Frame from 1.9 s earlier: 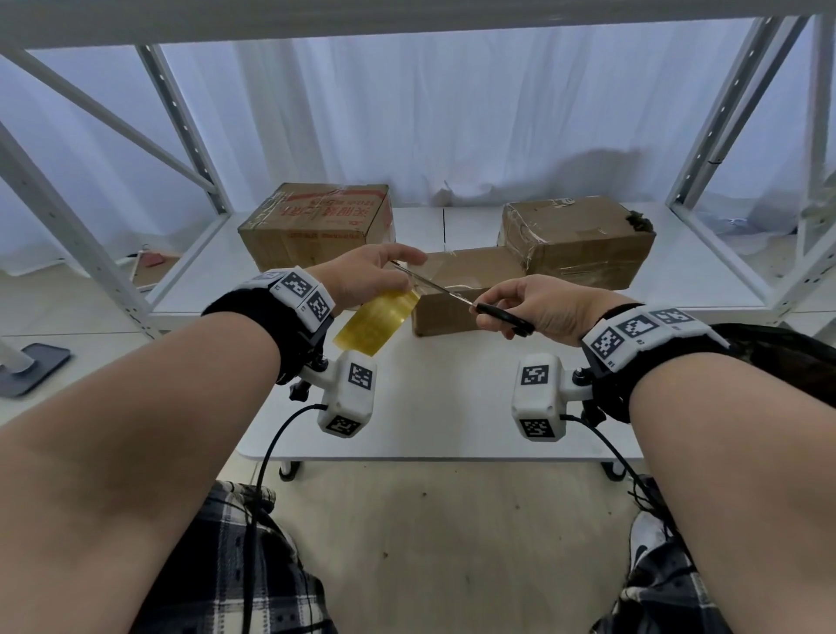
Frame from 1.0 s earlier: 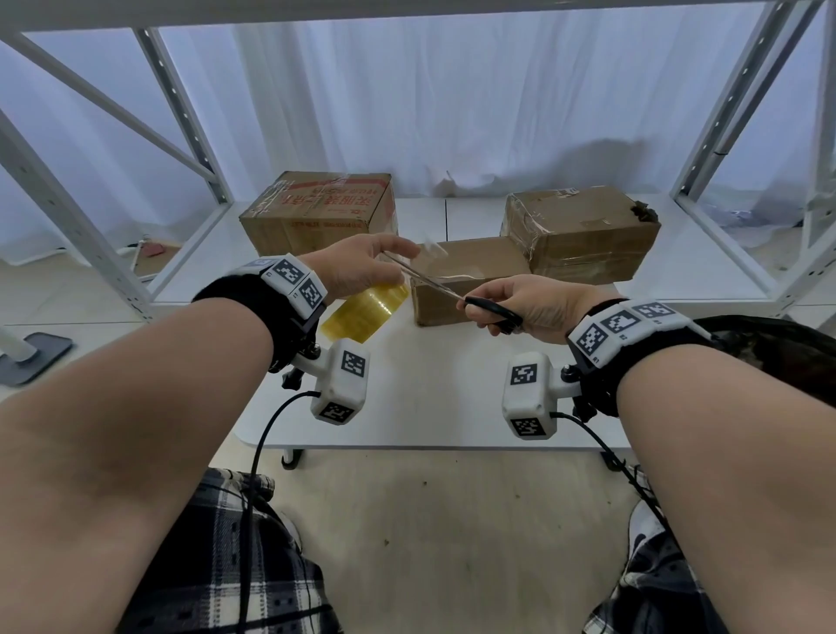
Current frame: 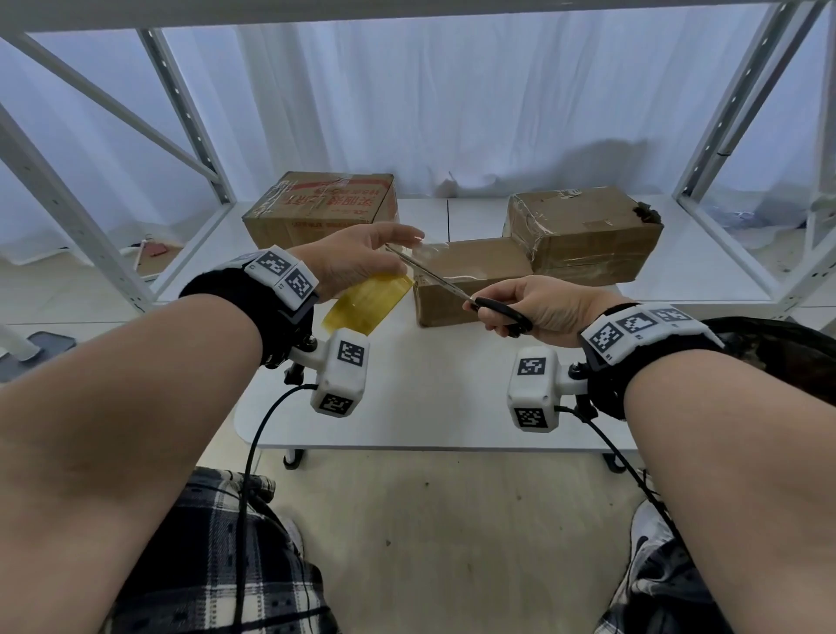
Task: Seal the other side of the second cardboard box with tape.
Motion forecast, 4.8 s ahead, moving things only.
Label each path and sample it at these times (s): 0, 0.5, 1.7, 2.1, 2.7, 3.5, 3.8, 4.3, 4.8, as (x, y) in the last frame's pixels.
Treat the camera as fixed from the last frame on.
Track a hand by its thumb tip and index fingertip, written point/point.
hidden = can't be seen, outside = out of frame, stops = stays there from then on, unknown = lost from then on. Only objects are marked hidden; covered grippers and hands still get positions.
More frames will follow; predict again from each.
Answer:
black-handled scissors: (468, 297) (487, 340) (476, 360) stops
yellowish packing tape roll: (367, 302) (342, 317) (359, 353) (357, 360) stops
strip of clear tape: hidden (397, 261) (427, 280) (413, 259) (427, 267) (421, 272) (420, 277) (416, 277) (423, 277)
left hand: (407, 273)/(424, 242) (385, 296)/(399, 253) (391, 337)/(411, 293) (393, 264)/(388, 282) (413, 263)/(406, 264) (402, 267)/(398, 272) (402, 271)/(401, 279) (406, 273)/(403, 281) (422, 268)/(419, 280)
right hand: (479, 321)/(465, 313) (479, 370)/(486, 344) (445, 267)/(446, 271) (429, 250)/(437, 249) (442, 255)/(449, 261) (434, 263)/(447, 269) (433, 264)/(452, 248) (424, 306)/(422, 262) (440, 297)/(429, 255)

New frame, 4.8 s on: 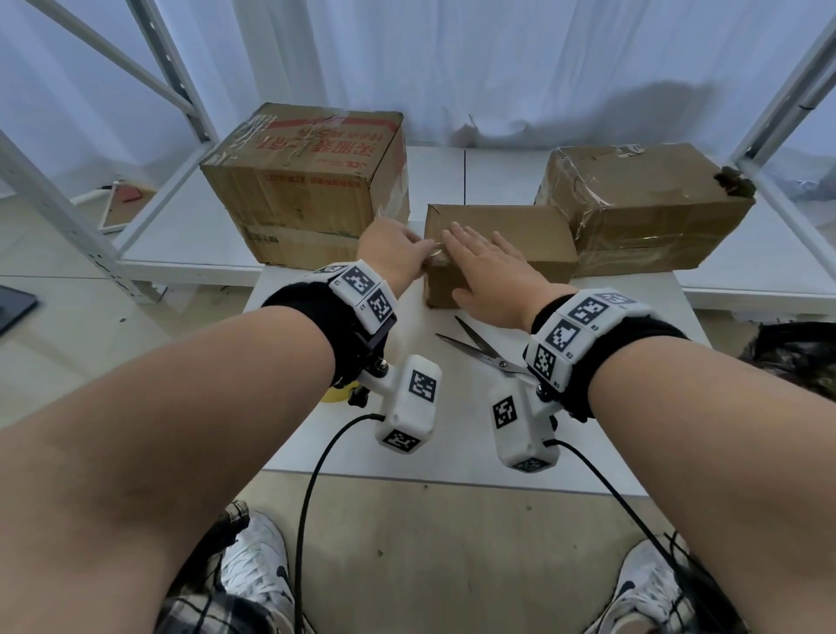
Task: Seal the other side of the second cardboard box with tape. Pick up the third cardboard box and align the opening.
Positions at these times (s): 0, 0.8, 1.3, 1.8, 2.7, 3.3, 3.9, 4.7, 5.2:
small plain cardboard box: (500, 254) (500, 258) (497, 228) (489, 211) (481, 201) stops
cardboard box with torn corner: (643, 208) (643, 208) (643, 208) (643, 208) (635, 207) (641, 206) (584, 302) (507, 292) (553, 338)
left hand: (436, 243)/(431, 259) (444, 233)/(420, 273) (421, 246)/(429, 264) (443, 240)/(432, 247) (480, 213)/(504, 190) (599, 200)/(591, 199) (492, 290)/(490, 285) (521, 293)/(483, 254) (542, 275)/(480, 254)
right hand: (456, 283)/(446, 226) (514, 257)/(554, 252) (528, 244)/(569, 229) (532, 244)/(538, 248) (648, 235)/(682, 190) (703, 195)/(767, 196) (677, 298)/(685, 349) (603, 305)/(598, 299) (576, 337)/(581, 337)

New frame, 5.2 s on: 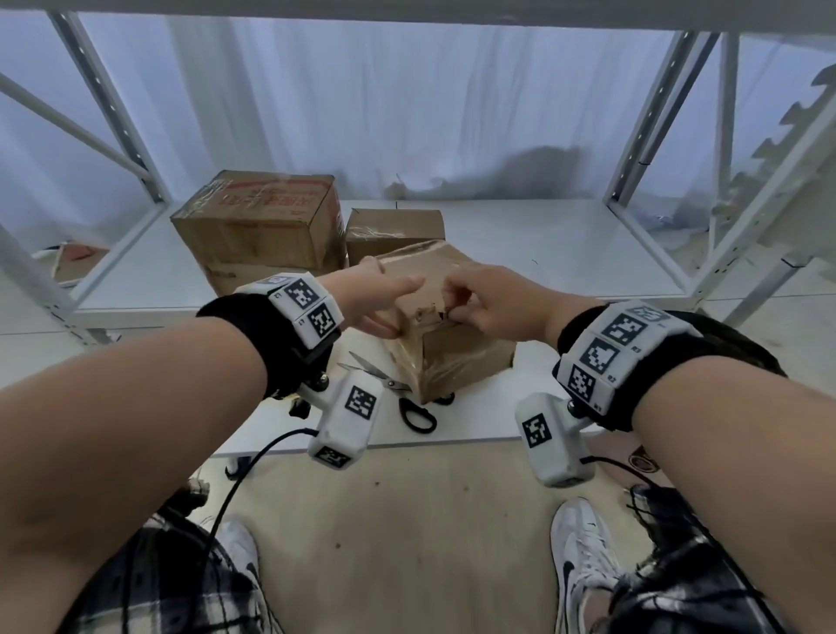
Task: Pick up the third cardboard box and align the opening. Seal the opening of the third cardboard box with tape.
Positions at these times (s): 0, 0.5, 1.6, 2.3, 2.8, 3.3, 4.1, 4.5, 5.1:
yellowish packing tape roll: (300, 383) (300, 383) (300, 383) (300, 383) (300, 383) (300, 383) (289, 358) (336, 308) (386, 265)
cardboard box with torn corner: (441, 320) (495, 312) (498, 310) (502, 308) (491, 299) (489, 296) (470, 296) stops
left hand: (427, 277)/(392, 270) (452, 319)/(450, 319) (459, 305)/(453, 314) (466, 317)/(460, 312) (457, 292)/(441, 297) (445, 297)/(434, 303) (311, 374)/(293, 360) (337, 298)/(340, 299) (385, 258)/(387, 258)
right hand: (451, 315)/(452, 313) (470, 321)/(476, 317) (484, 314)/(559, 273) (478, 319)/(545, 286) (485, 307)/(537, 280) (479, 303)/(528, 277) (359, 317)/(359, 290) (365, 294)/(376, 251) (414, 242)/(411, 227)

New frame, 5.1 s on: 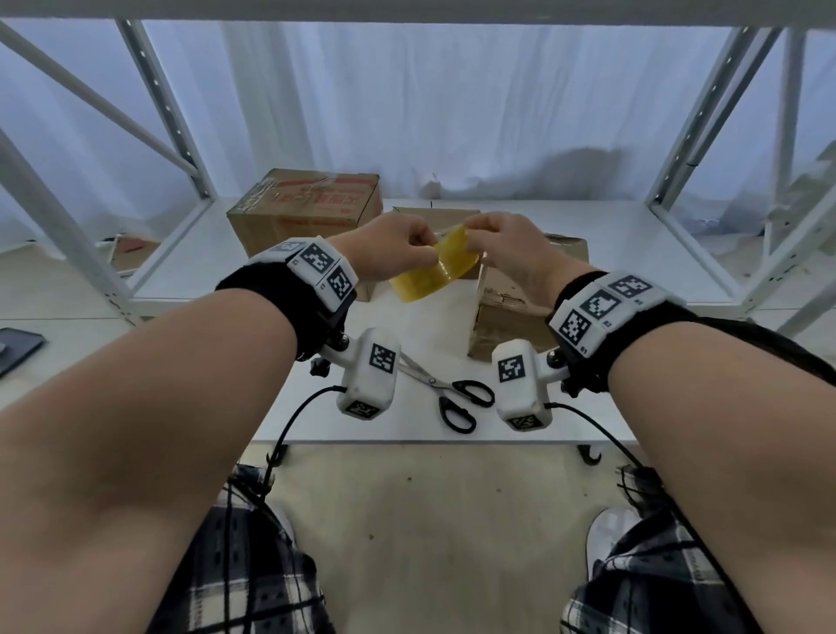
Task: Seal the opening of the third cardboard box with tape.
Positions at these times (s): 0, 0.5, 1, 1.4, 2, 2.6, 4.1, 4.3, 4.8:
yellowish packing tape roll: (435, 264) (451, 260) (448, 248) (453, 245) (447, 254) (435, 261) (431, 260) stops
left hand: (437, 257)/(438, 257) (445, 260)/(451, 257) (472, 260)/(466, 230) (468, 257)/(466, 228) (453, 260)/(457, 239) (451, 264)/(449, 252) (454, 258)/(441, 256) (458, 255)/(442, 255) (452, 257)/(439, 258)
right hand: (465, 241)/(461, 226) (488, 237)/(489, 244) (469, 229)/(471, 220) (474, 226)/(479, 226) (476, 212)/(472, 195) (461, 235)/(459, 202) stops

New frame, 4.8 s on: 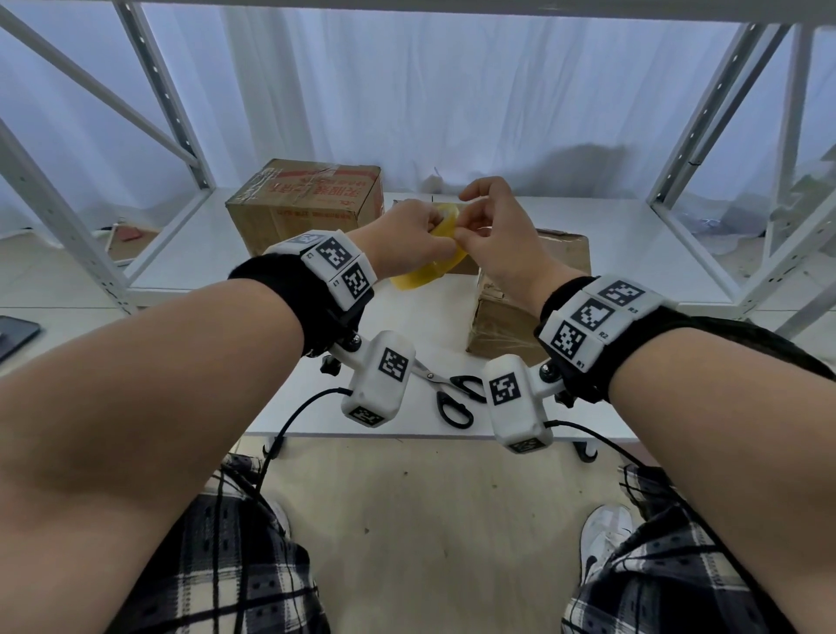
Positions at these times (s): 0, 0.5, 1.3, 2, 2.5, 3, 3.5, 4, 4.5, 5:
left hand: (452, 251)/(439, 252) (448, 244)/(444, 245) (444, 247)/(433, 246) (450, 255)/(444, 248) (449, 262)/(451, 251) (451, 246)/(444, 243) (451, 259)/(455, 247) (464, 250)/(470, 237) (453, 260)/(456, 247) (457, 250)/(465, 236)
right hand: (456, 232)/(462, 197) (450, 232)/(457, 189) (444, 231)/(462, 203) (459, 227)/(455, 230) (466, 221)/(461, 232) (457, 215)/(450, 210) (472, 208)/(466, 216) (476, 205)/(469, 196) (462, 222)/(463, 229) (470, 203)/(470, 198)

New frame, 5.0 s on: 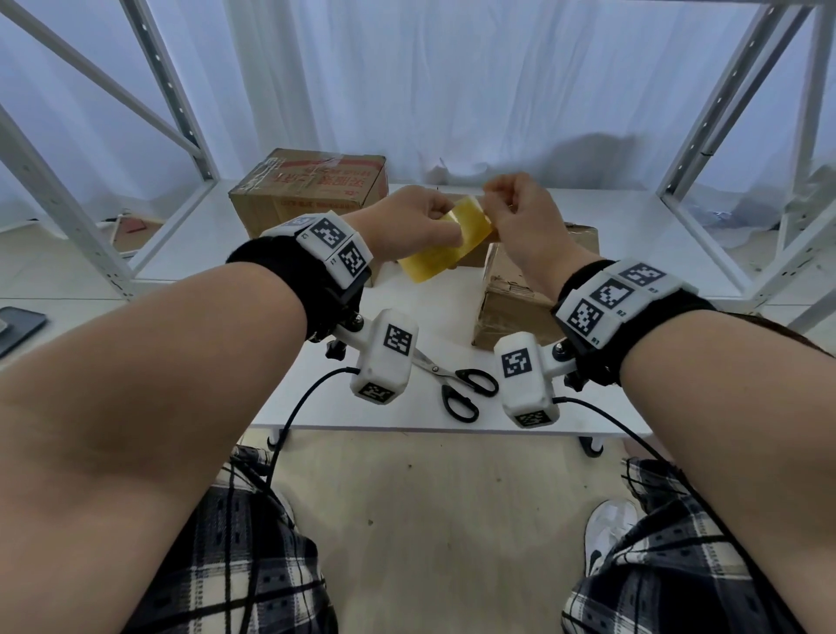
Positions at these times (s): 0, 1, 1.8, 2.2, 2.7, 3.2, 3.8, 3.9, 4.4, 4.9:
yellowish packing tape roll: (445, 241) (425, 256) (445, 258) (450, 240) (438, 250) (433, 255) (436, 256) (434, 257) (435, 255) (456, 255)
left hand: (464, 241)/(472, 227) (459, 236)/(432, 251) (473, 233)/(479, 220) (473, 214)/(477, 199) (458, 205)/(470, 197) (441, 201)/(463, 198) (440, 204)/(462, 203) (443, 203)/(463, 202) (461, 195)/(466, 197) (440, 194)/(452, 188)
right hand: (478, 192)/(477, 188) (486, 192)/(485, 204) (487, 248)/(499, 216) (489, 225)/(500, 203) (488, 227)/(494, 195) (473, 230)/(482, 201) (470, 226)/(479, 205) (469, 224)/(476, 205) (469, 209)/(478, 189) (458, 249)/(470, 213)

